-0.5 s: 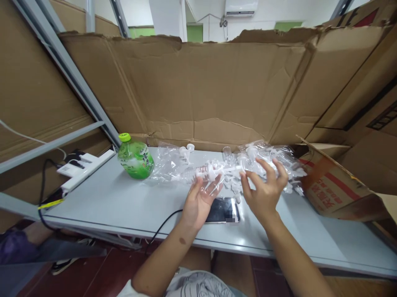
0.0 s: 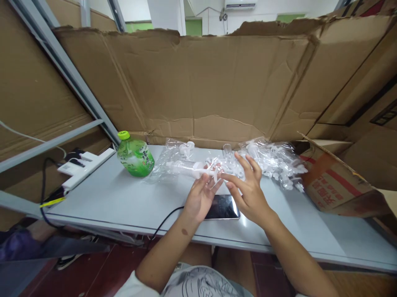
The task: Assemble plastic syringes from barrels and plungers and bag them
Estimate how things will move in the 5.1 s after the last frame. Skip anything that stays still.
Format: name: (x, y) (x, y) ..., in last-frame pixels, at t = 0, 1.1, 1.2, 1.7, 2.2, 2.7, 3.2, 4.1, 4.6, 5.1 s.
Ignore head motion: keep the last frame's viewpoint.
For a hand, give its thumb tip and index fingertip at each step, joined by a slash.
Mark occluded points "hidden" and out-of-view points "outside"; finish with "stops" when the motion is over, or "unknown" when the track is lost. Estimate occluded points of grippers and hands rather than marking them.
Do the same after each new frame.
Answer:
clear plastic bag with syringe: (202, 171) (213, 169) (216, 168) (227, 172) (266, 157) (254, 171) (246, 180) (260, 180) (249, 180) (261, 170)
left hand: (205, 172)/(209, 165) (197, 171)/(194, 159) (199, 172)/(198, 160) (218, 163)/(219, 167) (213, 171)/(216, 167) (212, 177)/(215, 177) (218, 174)/(227, 173) (223, 180)/(227, 176) (214, 165)/(225, 159) (226, 181)/(231, 175)
right hand: (231, 182)/(222, 178) (237, 158)/(226, 154) (242, 157)/(229, 153) (231, 181)/(226, 158) (260, 162)/(262, 155) (253, 181)/(254, 172) (251, 195)/(247, 177) (264, 192)/(263, 179) (255, 194)/(252, 178) (265, 186)/(264, 172)

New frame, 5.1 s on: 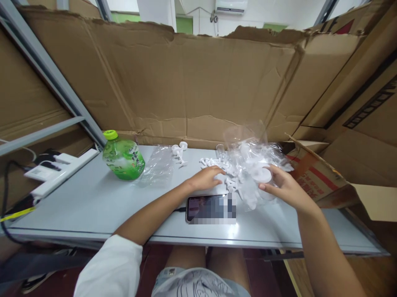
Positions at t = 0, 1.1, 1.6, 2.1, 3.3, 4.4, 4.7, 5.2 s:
clear plastic bag with syringe: (254, 169) (244, 179) (264, 163) (262, 167) (245, 180) (219, 170) (219, 174) (218, 183)
left hand: (220, 181)/(225, 175) (223, 162)/(224, 151) (221, 178)/(224, 176) (236, 193)/(239, 197) (226, 160)/(229, 159) (207, 153)/(216, 149) (204, 157)/(215, 155) (205, 157)/(208, 163)
right hand: (259, 184)/(257, 171) (247, 190)/(245, 180) (262, 176)/(265, 164) (262, 177)/(264, 166) (247, 195)/(246, 178) (241, 157)/(237, 154) (246, 169)/(241, 160) (261, 179)/(245, 173)

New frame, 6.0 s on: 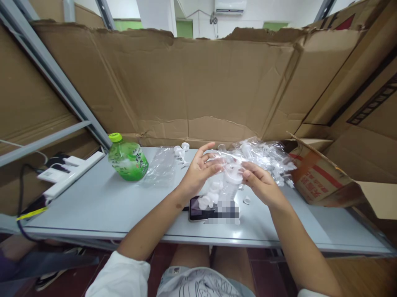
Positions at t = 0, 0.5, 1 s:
left hand: (221, 166)/(214, 146) (224, 173)/(215, 178) (222, 170)/(213, 174)
right hand: (244, 171)/(236, 166) (248, 170)/(241, 159) (242, 174)/(234, 163)

